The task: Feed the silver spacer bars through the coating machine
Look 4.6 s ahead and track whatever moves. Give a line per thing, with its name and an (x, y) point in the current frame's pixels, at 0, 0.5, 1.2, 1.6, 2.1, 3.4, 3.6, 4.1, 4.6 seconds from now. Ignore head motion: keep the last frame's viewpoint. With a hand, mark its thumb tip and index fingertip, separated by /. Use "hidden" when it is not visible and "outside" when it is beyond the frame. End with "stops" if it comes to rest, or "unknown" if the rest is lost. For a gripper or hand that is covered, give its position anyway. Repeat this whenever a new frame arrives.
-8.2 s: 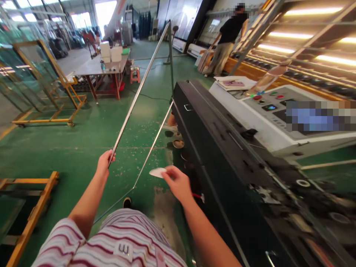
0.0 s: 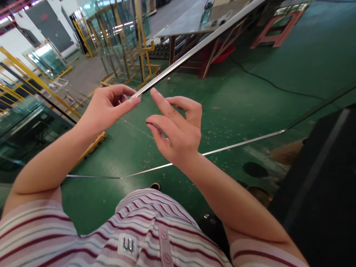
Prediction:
silver rectangular spacer bar frame: (186, 56) (193, 54) (190, 53) (191, 51) (186, 43) (198, 56) (198, 53) (201, 57) (207, 59)
small black sealant strip: hidden hidden (162, 118) (163, 119) (164, 101) (157, 91) (158, 90) (160, 92) (163, 93)
left hand: (140, 102)/(136, 100) (141, 96)/(146, 99) (147, 95)/(138, 109) (147, 91)/(135, 111) (141, 81)/(142, 97) (156, 99)/(151, 91) (155, 99)/(149, 91) (156, 102)/(150, 94) (155, 105)/(155, 95)
right hand: (149, 123)/(145, 127) (143, 126)/(140, 128) (169, 118)/(163, 122) (169, 117)/(165, 122) (170, 105)/(161, 102) (164, 95)/(155, 92) (161, 98)/(157, 90) (169, 92)/(165, 96) (179, 94)/(169, 97)

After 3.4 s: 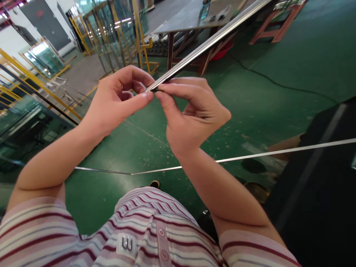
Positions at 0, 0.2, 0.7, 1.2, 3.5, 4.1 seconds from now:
silver rectangular spacer bar frame: (195, 54) (195, 51) (198, 55) (203, 57) (151, 87) (157, 89)
left hand: (154, 98)/(149, 89) (154, 98)/(148, 89) (154, 100)/(148, 93) (153, 103)/(154, 93) (144, 100)/(146, 87) (147, 95)/(147, 82)
right hand: (162, 94)/(154, 91) (159, 96)/(155, 88) (167, 90)/(163, 94) (176, 93)/(167, 96) (187, 13)/(163, 66) outside/(195, 80)

